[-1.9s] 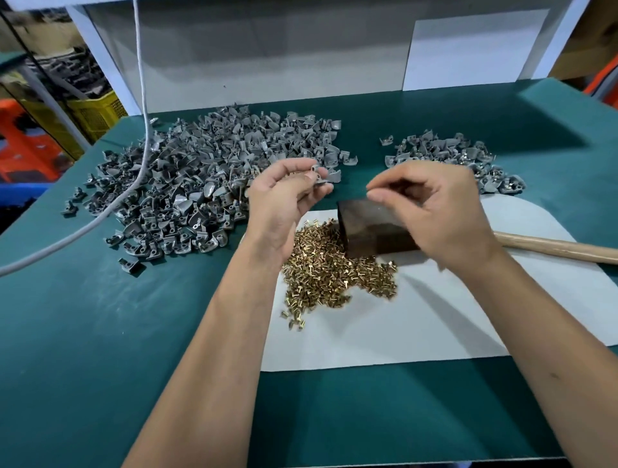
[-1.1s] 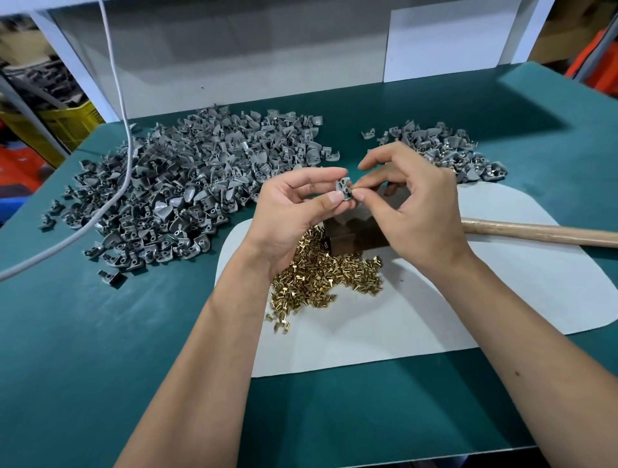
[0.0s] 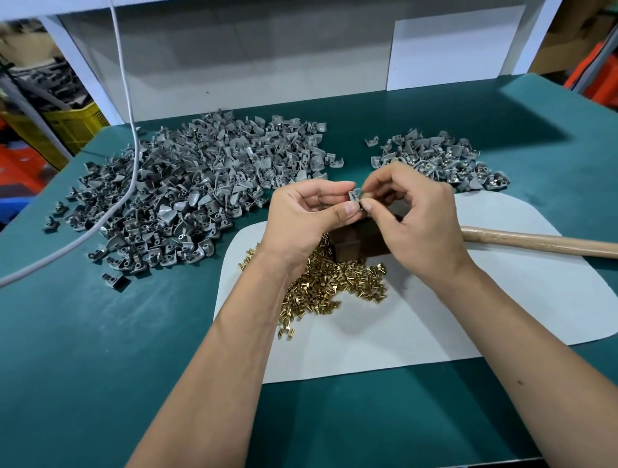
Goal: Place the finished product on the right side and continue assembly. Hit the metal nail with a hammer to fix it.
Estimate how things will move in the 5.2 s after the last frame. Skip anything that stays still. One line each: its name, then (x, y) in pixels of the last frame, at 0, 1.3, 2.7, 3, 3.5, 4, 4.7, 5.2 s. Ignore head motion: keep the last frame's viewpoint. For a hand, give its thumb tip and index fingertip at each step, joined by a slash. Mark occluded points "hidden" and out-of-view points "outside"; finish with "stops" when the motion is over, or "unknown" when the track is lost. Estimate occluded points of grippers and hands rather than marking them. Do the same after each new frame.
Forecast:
hammer with wooden handle: (502, 238) (502, 238) (502, 238) (447, 230) (423, 153) (387, 175) (376, 171) (376, 176)
small gray plastic part: (355, 197) (365, 196) (358, 207) stops
left hand: (354, 214)/(352, 192) (362, 210)/(362, 196) (347, 205)/(357, 198) (348, 209)/(358, 201) (352, 213)/(354, 208) stops
right hand: (366, 199)/(367, 190) (376, 193)/(374, 196) (421, 193)/(426, 200) (451, 239)/(457, 237) (419, 165)/(421, 179) (390, 183)/(397, 199) (380, 172)/(393, 188) (380, 173)/(388, 190)

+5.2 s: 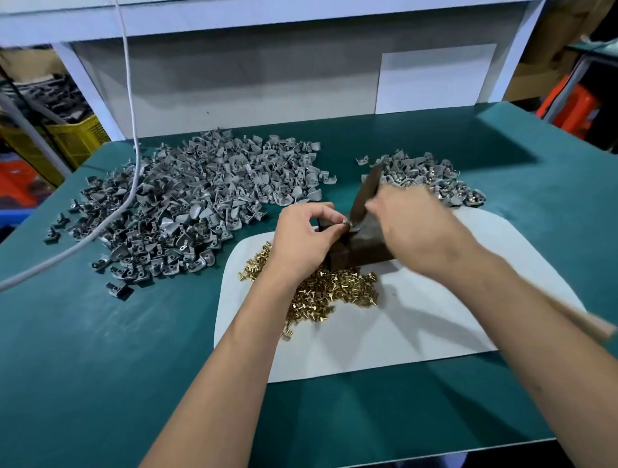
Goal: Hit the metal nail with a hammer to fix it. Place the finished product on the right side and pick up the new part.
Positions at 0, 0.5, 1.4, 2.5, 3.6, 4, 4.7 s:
hammer with wooden handle: (367, 195) (370, 180) (422, 197) (484, 250) stops
left hand: (343, 228)/(346, 224) (345, 228)/(347, 225) (346, 223)/(350, 225) (268, 199)/(273, 203) (277, 230)/(275, 227) (280, 219)/(287, 208) (299, 206)/(299, 191)
right hand: (370, 192)/(378, 207) (373, 184)/(390, 201) (413, 213)/(425, 212) (390, 189)/(396, 182) (310, 223)/(308, 225) (354, 191)/(355, 204) (368, 199)/(367, 195)

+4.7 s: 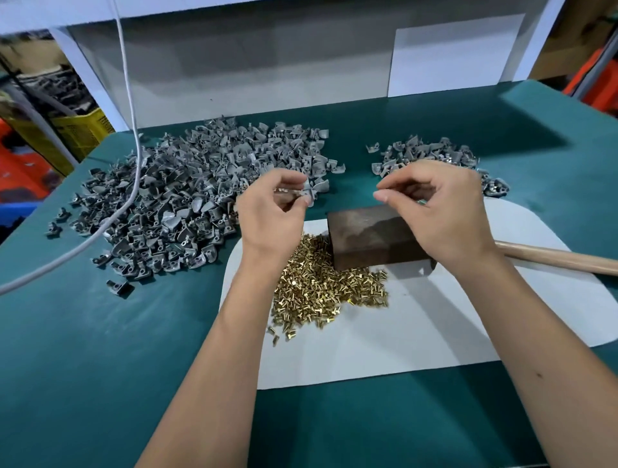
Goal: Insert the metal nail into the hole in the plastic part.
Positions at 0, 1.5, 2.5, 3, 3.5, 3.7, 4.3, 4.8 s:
small gray plastic part: (301, 192) (353, 201) (360, 208) (356, 198) (363, 191) (362, 194) (364, 200) (360, 196)
left hand: (307, 197)/(306, 181) (347, 196)/(357, 185) (356, 217)/(355, 191) (347, 207)/(354, 190) (361, 203)/(358, 186) (361, 209)/(359, 193) (367, 213)/(365, 200) (371, 214)/(356, 198)
right hand: (381, 190)/(380, 185) (364, 201)/(374, 175) (374, 209)/(367, 201) (370, 197)/(366, 188) (377, 189)/(373, 189) (375, 192)/(372, 191) (376, 198)/(374, 199) (380, 191)/(369, 193)

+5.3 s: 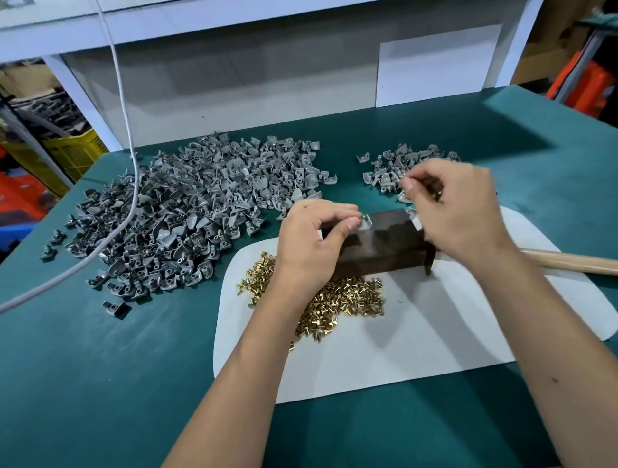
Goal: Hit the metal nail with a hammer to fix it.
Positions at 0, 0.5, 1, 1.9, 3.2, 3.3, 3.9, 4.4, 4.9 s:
hammer with wooden handle: (536, 258) (442, 243) (392, 189) (399, 167) (406, 180) (425, 178) (594, 265) (490, 255) (490, 255)
left hand: (353, 220)/(360, 215) (358, 231)/(359, 219) (359, 233)/(362, 235) (358, 235)/(364, 234) (359, 234)/(365, 233) (358, 233)/(364, 234) (356, 231)/(362, 237) (298, 205)/(300, 213) (245, 236)/(260, 225)
right hand: (407, 179)/(401, 184) (445, 246)/(462, 246) (390, 199)/(415, 225) (391, 177)/(415, 202) (402, 186)/(427, 214) (422, 191)/(449, 213) (425, 223)/(418, 221) (376, 194)/(396, 199) (295, 262)/(294, 250)

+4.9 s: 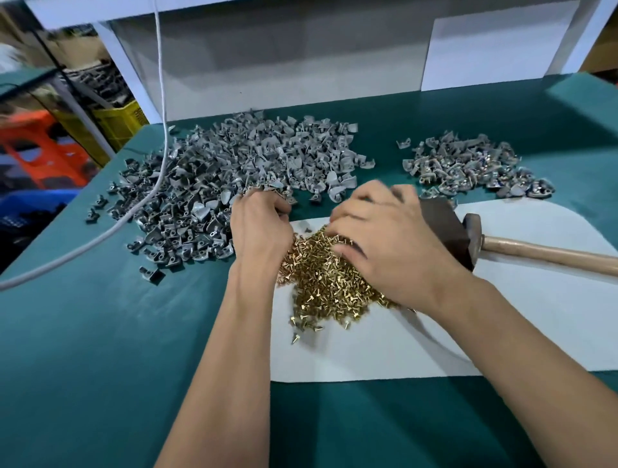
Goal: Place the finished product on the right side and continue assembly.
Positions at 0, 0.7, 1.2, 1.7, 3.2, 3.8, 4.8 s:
small gray plastic part: hidden (307, 189) (332, 184) (363, 198) (382, 208) hidden (395, 198)
left hand: (275, 217)/(290, 207) (297, 191)/(300, 185) (336, 194)/(327, 176) (370, 219)/(358, 191) (395, 227)/(376, 205) (386, 202)/(382, 205) (391, 214)/(391, 204)
right hand: (326, 246)/(325, 234) (321, 271)/(331, 267) (342, 225)/(348, 224) (384, 193)/(379, 190) (394, 208)/(388, 211) (397, 198)/(395, 198) (408, 198)/(404, 200)

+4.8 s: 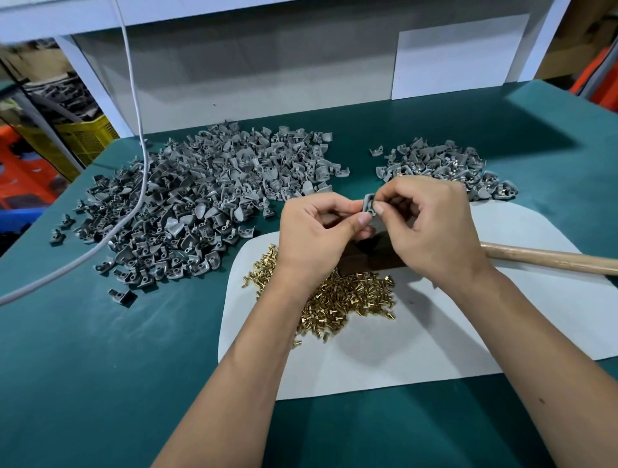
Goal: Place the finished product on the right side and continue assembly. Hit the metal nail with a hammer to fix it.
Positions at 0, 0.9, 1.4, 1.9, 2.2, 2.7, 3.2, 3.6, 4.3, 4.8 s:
hammer with wooden handle: (521, 255) (521, 255) (521, 255) (462, 210) (419, 177) (420, 152) (394, 201) (392, 190) (399, 160) (445, 181)
small gray plastic part: (369, 205) (361, 205) (372, 229) (373, 227) (375, 228) (374, 228) (367, 231) (374, 229) (376, 227) (370, 226)
left hand: (366, 220)/(365, 211) (364, 222)/(357, 210) (366, 229)/(367, 225) (364, 230)/(365, 227) (365, 231)/(367, 229) (367, 230)/(369, 225) (365, 234)/(369, 227) (366, 234)/(368, 228) (366, 230)/(366, 228) (363, 225)/(365, 229)
right hand: (381, 204)/(377, 206) (374, 206)/(370, 204) (416, 200)/(420, 207) (475, 220)/(484, 215) (423, 183)/(426, 208) (418, 163)/(424, 184) (393, 203)/(411, 226) (393, 187)/(412, 204) (401, 167)/(427, 190) (439, 197)/(458, 205)

